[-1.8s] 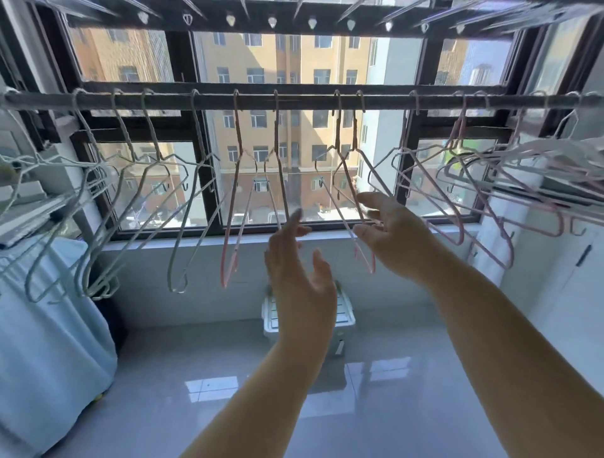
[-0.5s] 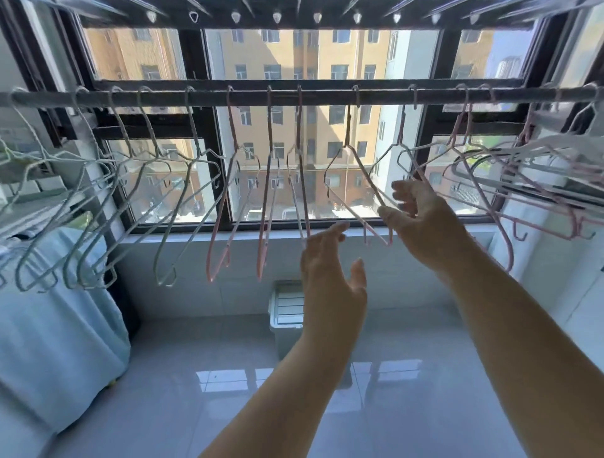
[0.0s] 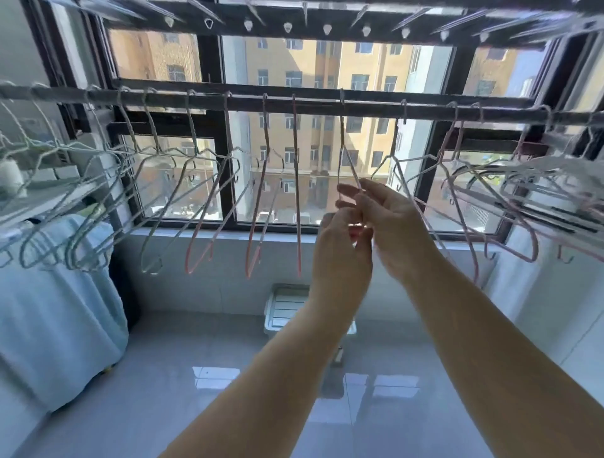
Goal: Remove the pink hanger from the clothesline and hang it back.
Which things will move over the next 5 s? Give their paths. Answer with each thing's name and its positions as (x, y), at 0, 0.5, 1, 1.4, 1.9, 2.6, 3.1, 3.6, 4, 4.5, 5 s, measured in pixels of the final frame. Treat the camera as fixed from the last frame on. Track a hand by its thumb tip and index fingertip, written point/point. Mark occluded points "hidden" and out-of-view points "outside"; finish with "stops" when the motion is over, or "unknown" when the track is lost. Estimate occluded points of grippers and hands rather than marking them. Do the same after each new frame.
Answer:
pink wire hanger: (351, 189) (338, 263) (333, 346) (336, 369) (315, 320) (341, 200) (330, 188) (343, 210) stops
pink wire hanger: (401, 194) (401, 194) (401, 194) (401, 194) (401, 194) (401, 194) (401, 194) (401, 194) (424, 189) (430, 198) (389, 308)
left hand: (362, 225)/(367, 210) (338, 299)/(329, 251) (292, 332)/(277, 299) (282, 353)/(284, 372) (303, 322)/(321, 322) (363, 224)/(374, 221) (345, 211)/(346, 198) (423, 234)/(407, 182) (461, 248)/(439, 209) (420, 244)/(396, 217) (325, 292)/(302, 272)
right hand: (355, 197)/(352, 180) (353, 267)/(340, 259) (451, 345)/(430, 337) (463, 374)/(484, 372) (280, 415)/(291, 378) (342, 290)/(332, 253) (335, 254)/(329, 232) (416, 222)/(425, 211) (426, 216)/(422, 201) (432, 185)/(420, 189) (469, 314)/(454, 305)

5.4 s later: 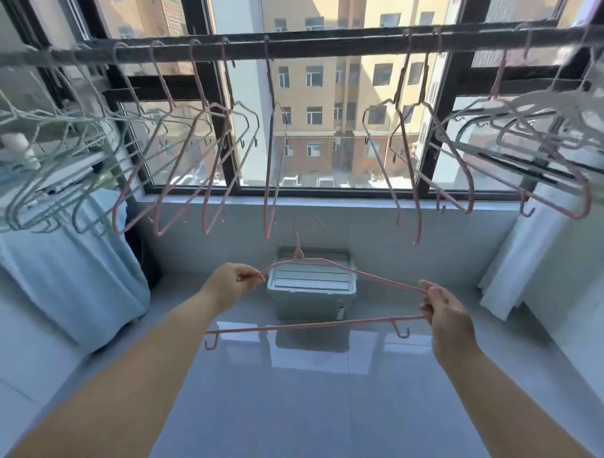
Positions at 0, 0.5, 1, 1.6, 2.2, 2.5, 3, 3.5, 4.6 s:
pink wire hanger: (311, 297) (315, 236) (331, 159) (312, 156) (313, 168) stops
pink wire hanger: (396, 165) (396, 165) (396, 165) (396, 165) (402, 156) (389, 159) (359, 164) (344, 166) (344, 166)
pink wire hanger: (434, 156) (434, 156) (434, 156) (434, 156) (434, 156) (434, 156) (434, 156) (434, 156) (421, 164)
left hand: (260, 281)/(265, 283) (309, 256)/(317, 247) (332, 182)/(344, 157) (308, 148)/(323, 136) (410, 227)/(412, 199) (393, 229)/(404, 203) (363, 223)/(371, 205) (362, 227)/(342, 191) (414, 219)/(399, 177)
right hand: (432, 290)/(417, 282) (310, 328)/(313, 303) (326, 268)/(321, 253) (310, 212)/(310, 197) (404, 186)/(414, 154) (394, 192)/(391, 166) (359, 185)/(355, 156) (415, 151)/(419, 124) (451, 148)/(431, 166)

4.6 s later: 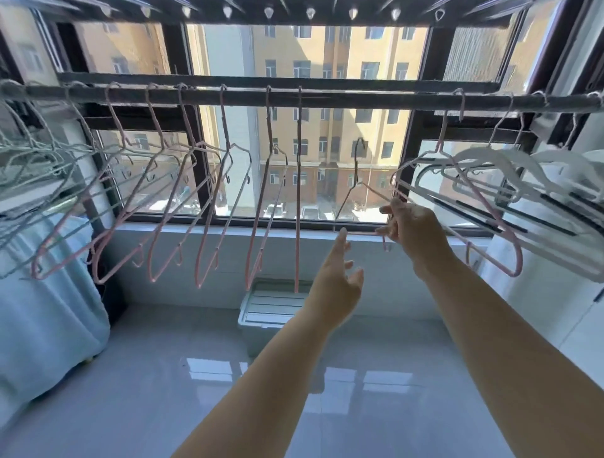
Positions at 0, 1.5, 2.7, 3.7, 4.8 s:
pink wire hanger: (368, 212) (325, 301) (325, 194) (334, 215) (334, 215)
pink wire hanger: (458, 208) (458, 208) (458, 208) (458, 208) (411, 189)
left hand: (360, 267)/(346, 225) (313, 328)/(334, 321) (361, 229)/(358, 198) (408, 247)/(394, 196) (433, 253)/(428, 206)
right hand: (395, 198)/(379, 213) (336, 402)/(335, 377) (339, 250)/(326, 242) (488, 224)/(504, 208) (447, 185)/(424, 184)

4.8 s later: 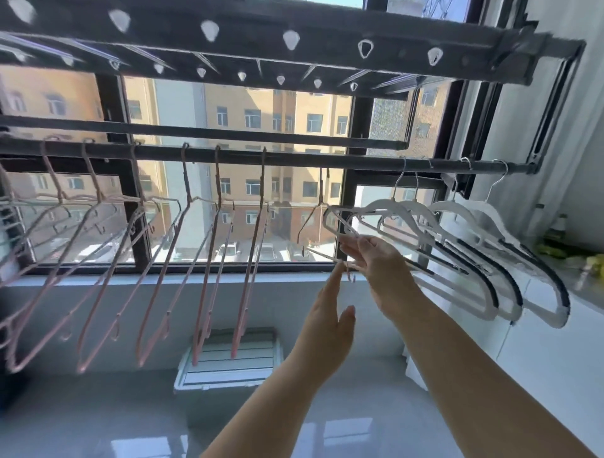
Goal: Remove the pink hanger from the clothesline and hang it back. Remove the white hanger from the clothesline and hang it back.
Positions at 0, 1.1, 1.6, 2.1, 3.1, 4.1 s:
pink wire hanger: (330, 241) (307, 396) (293, 399) (318, 356) (287, 250) (288, 270)
left hand: (351, 305)/(343, 259) (244, 395)/(249, 401) (291, 399)/(298, 394) (323, 356)/(329, 338) (291, 295)/(284, 252) (503, 330)/(468, 284)
right hand: (359, 238)/(340, 237) (442, 373)/(444, 362) outside outside/(303, 437) (284, 332)/(277, 302) (493, 280)/(492, 248)

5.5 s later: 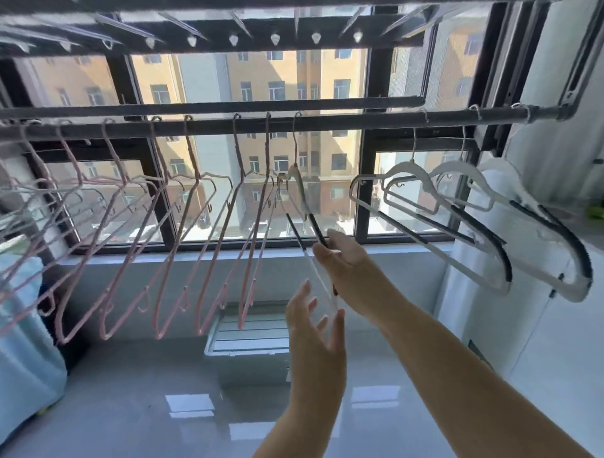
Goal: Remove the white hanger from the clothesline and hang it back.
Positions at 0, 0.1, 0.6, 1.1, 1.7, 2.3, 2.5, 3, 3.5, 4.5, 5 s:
white hanger with black grips: (307, 222) (322, 224) stops
white hanger with black grips: (427, 222) (427, 222) (423, 218) (398, 219) (369, 319) (352, 332) (370, 322) (404, 271) (380, 204) (366, 221) (366, 221)
white hanger with black grips: (477, 217) (477, 217) (477, 217) (477, 217) (477, 217) (477, 217) (477, 217) (477, 217) (477, 217) (476, 211) (453, 199)
left hand: (342, 309)/(320, 278) (361, 324)/(333, 299) (503, 308)/(481, 259) (441, 285)/(424, 245) (299, 324)/(297, 318) (308, 327)/(314, 337) (344, 329)/(348, 335) (470, 377)/(459, 317) (452, 309)/(443, 281) (579, 339)/(571, 293) (564, 295)/(544, 243)
right hand: (313, 244)/(314, 236) (363, 235)/(368, 212) (486, 238)/(473, 248) (441, 217)/(421, 214) (489, 297)/(466, 298) (440, 368)/(440, 349) (396, 357)/(385, 342) (432, 299)/(429, 319) (411, 232)/(404, 240) (555, 227)/(553, 206) (547, 232)/(541, 213)

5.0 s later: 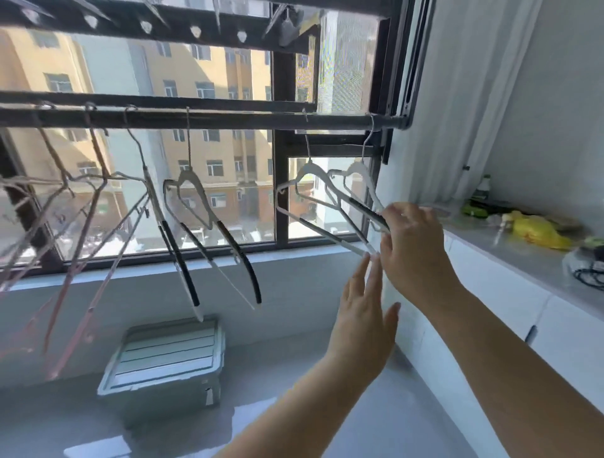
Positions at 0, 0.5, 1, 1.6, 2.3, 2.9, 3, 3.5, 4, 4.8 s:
white hanger with black grips: (326, 203) (293, 229) (272, 343) (272, 333) (302, 327) (302, 330) (302, 321) (265, 210) (242, 212) (255, 230)
left hand: (398, 295)/(380, 245) (333, 300)/(306, 254) (199, 339)/(190, 332) (197, 359)/(202, 367) (289, 378)/(297, 372) (328, 377)/(327, 365) (337, 377)/(338, 358) (370, 281)/(350, 223) (317, 243)/(314, 221) (409, 265)/(391, 213)
right hand: (386, 235)/(383, 216) (322, 225)/(315, 217) (358, 345)/(339, 328) (354, 359)/(350, 321) (277, 432)/(287, 365) (326, 422)/(310, 364) (332, 408)/(316, 353) (337, 275)/(313, 239) (298, 240)/(277, 225) (412, 235)/(412, 207)

